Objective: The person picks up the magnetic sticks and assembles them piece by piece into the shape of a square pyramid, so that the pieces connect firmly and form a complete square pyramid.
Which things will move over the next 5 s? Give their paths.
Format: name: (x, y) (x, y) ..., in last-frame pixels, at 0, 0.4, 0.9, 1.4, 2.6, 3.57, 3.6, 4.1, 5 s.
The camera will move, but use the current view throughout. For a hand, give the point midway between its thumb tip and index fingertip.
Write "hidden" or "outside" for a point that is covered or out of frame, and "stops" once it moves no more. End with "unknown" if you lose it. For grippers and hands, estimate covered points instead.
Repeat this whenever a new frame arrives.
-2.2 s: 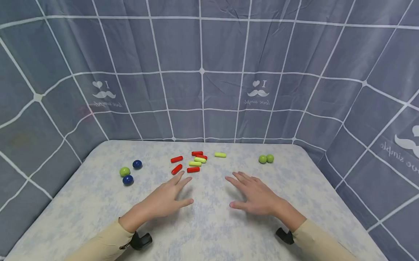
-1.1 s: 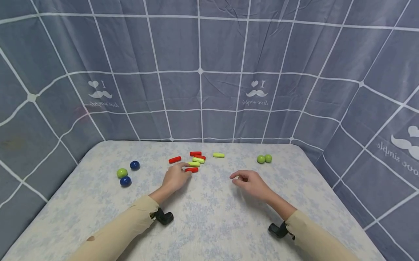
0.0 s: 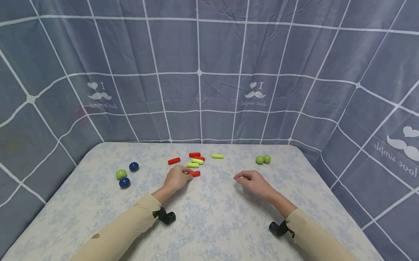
red magnetic stick: (194, 174) (196, 178) (198, 184) (200, 188) stops
green magnetic ball: (260, 160) (260, 160) (260, 160) hidden (258, 159) (258, 160) (258, 160) (256, 162) (238, 168)
left hand: (190, 175) (192, 180) (194, 187) stops
right hand: (233, 179) (238, 174) (247, 165) (255, 159) (258, 158) (257, 159) (257, 159) (254, 161) (237, 167)

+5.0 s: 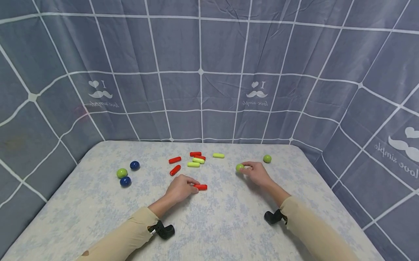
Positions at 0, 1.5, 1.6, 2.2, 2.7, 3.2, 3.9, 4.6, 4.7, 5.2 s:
green magnetic ball: (240, 167) (214, 183) stops
left hand: (196, 189) (196, 188) (196, 188) (198, 187) (199, 186) (199, 186) (198, 183) (177, 179) (173, 178) (151, 176)
right hand: (238, 167) (211, 182) stops

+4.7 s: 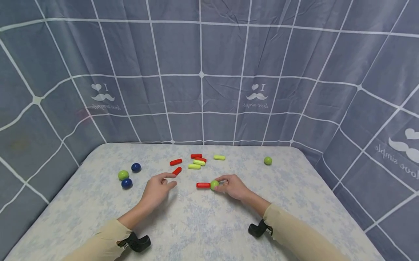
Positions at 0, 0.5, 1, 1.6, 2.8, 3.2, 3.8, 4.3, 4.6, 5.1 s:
blue magnetic ball: (127, 184) (127, 184) (127, 184) (127, 184) (128, 184) (129, 184) (147, 183) (162, 184) (172, 185) (185, 185)
left hand: (174, 180) (152, 177) (135, 177) (124, 180) (125, 183) (126, 184) (144, 183) (160, 183) (170, 184) (184, 184)

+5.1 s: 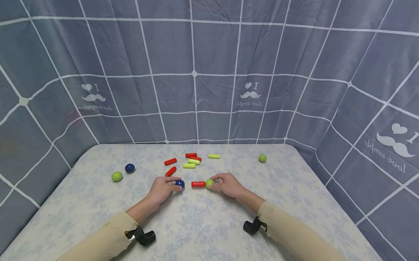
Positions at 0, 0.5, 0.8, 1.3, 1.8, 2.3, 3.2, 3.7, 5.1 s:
red magnetic stick: (198, 184) (198, 184) (199, 184) (199, 184) (201, 186) (205, 187) (210, 188) stops
blue magnetic ball: (180, 185) (186, 185) (186, 185) (188, 187) (192, 192) (202, 197) (212, 198) stops
left hand: (179, 184) (185, 183) (186, 184) (187, 187) (191, 193) (201, 200) (209, 203) (198, 195) (168, 173)

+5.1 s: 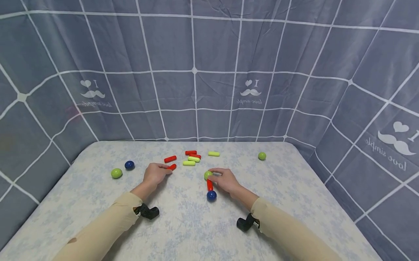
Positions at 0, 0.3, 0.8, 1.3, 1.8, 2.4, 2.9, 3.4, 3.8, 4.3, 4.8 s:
red magnetic stick: (172, 168) (172, 170) (182, 173) (194, 174) (198, 176) stops
left hand: (167, 171) (168, 173) (178, 174) (191, 176) (195, 177) (190, 172) (170, 169) (146, 168) (123, 169) (114, 170) (113, 173)

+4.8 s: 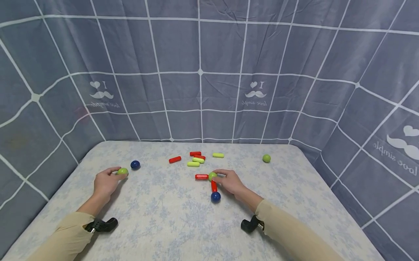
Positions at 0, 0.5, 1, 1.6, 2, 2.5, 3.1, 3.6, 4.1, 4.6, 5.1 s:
green magnetic ball: (213, 177) (212, 177) (212, 177) (213, 177) (213, 177) (213, 176) (213, 177) (213, 177) (213, 177) (219, 180) (222, 186)
blue magnetic ball: (215, 197) (215, 197) (215, 197) (215, 197) (215, 197) (215, 197) (215, 197) (215, 197) (215, 197) (208, 198) (200, 194)
red magnetic stick: (202, 177) (202, 177) (202, 177) (202, 177) (202, 177) (202, 177) (202, 177) (202, 177) (203, 177) (210, 175) (217, 177)
green magnetic ball: (123, 173) (125, 173) (142, 172) (168, 172) (182, 175) (191, 178) (191, 177) (191, 175) (191, 177) (200, 171) (213, 170)
left hand: (119, 172) (121, 173) (139, 172) (166, 171) (180, 174) (189, 178) (190, 177) (201, 186) (213, 199) (206, 198) (198, 193)
right hand: (210, 176) (210, 176) (210, 176) (210, 176) (210, 176) (210, 176) (209, 176) (209, 177) (209, 176) (215, 181) (219, 188)

